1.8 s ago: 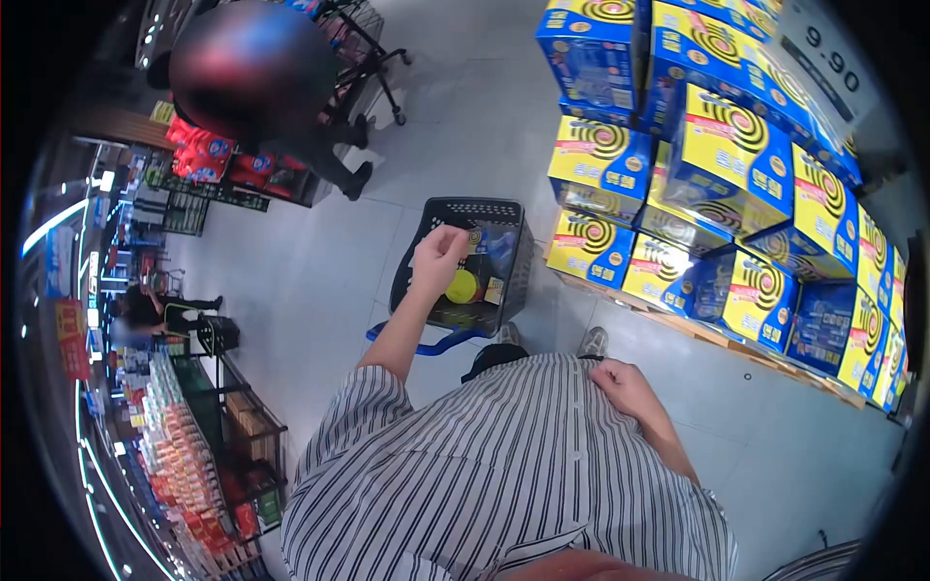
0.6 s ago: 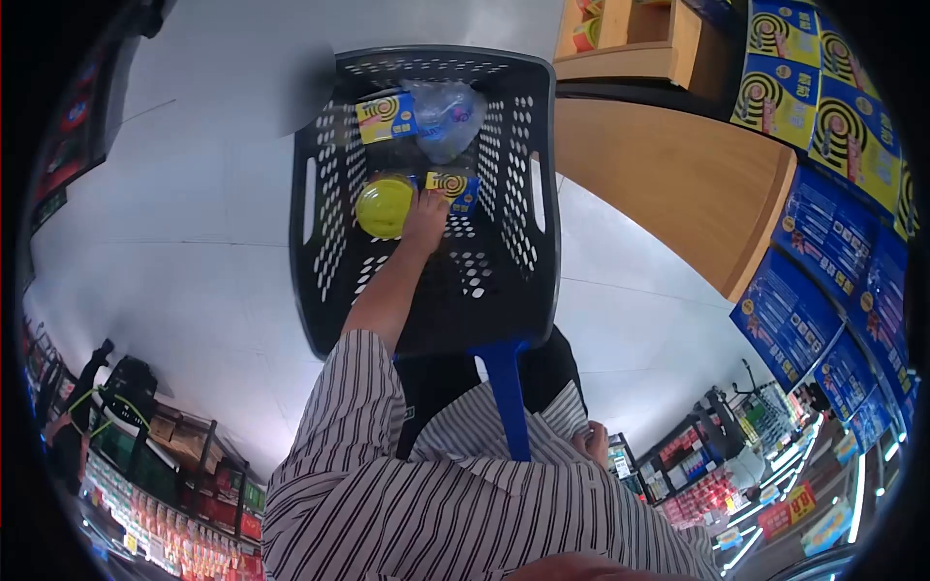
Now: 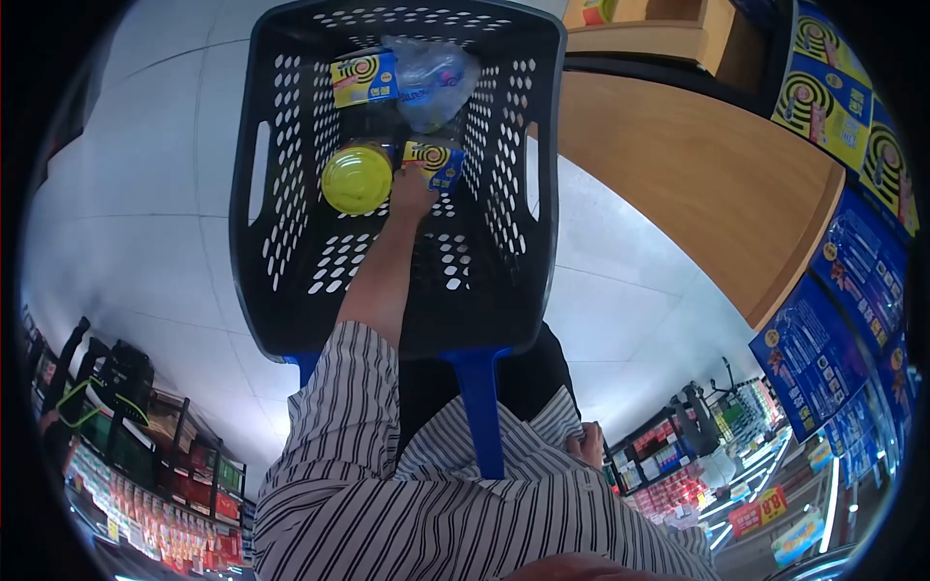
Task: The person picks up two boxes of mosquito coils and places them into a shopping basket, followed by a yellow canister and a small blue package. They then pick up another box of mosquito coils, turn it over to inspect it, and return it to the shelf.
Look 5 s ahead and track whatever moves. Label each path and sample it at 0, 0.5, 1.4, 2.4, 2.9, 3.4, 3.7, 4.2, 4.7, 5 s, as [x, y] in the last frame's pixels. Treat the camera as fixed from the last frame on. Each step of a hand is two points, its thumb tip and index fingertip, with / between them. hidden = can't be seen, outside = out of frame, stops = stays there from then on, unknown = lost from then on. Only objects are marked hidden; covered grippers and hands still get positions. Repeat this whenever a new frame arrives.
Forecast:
blue and yellow mosquito coil box: [433, 164] [446, 155] [441, 176] hidden outside outside [799, 580] outside hidden hidden
left hand: [435, 193]/[418, 165] [463, 176]/[419, 142] [457, 199]/[407, 151] unknown
right hand: [570, 439]/[580, 429] [574, 440]/[580, 432] [582, 422]/[586, 414] outside/[803, 569] [814, 542]/[814, 533] [828, 551]/[831, 540] [827, 535]/[828, 522] [809, 512]/[806, 522] [812, 517]/[817, 522] unknown

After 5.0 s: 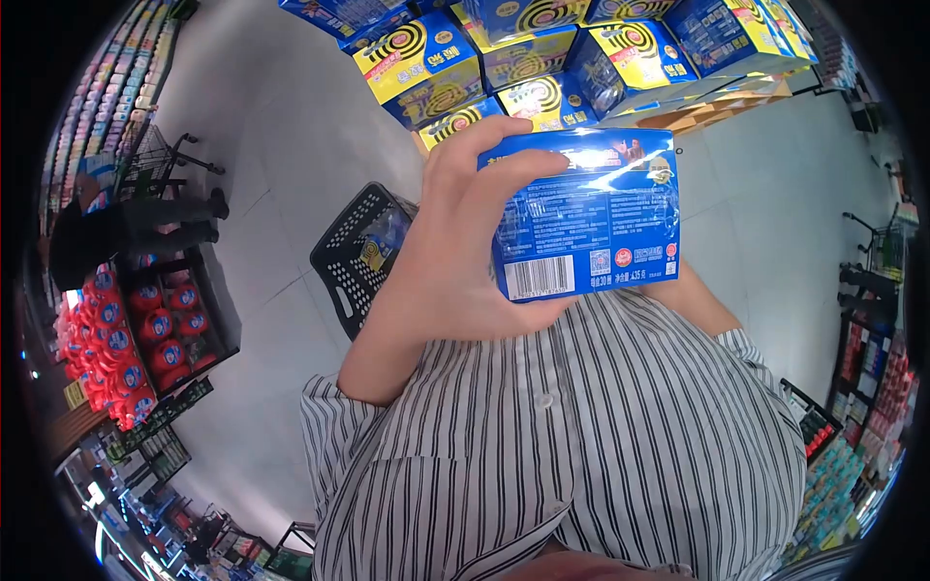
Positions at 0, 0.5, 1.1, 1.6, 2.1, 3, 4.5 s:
blue and yellow mosquito coil box: [581, 214] [636, 229] [632, 241] [552, 183] [572, 189] [528, 186] [672, 41]
left hand: [558, 289]/[551, 165] [599, 331]/[610, 187] [600, 362]/[607, 264] [509, 221]/[450, 149] [498, 157]/[529, 156] [445, 161]/[490, 157] [691, 95]/outside

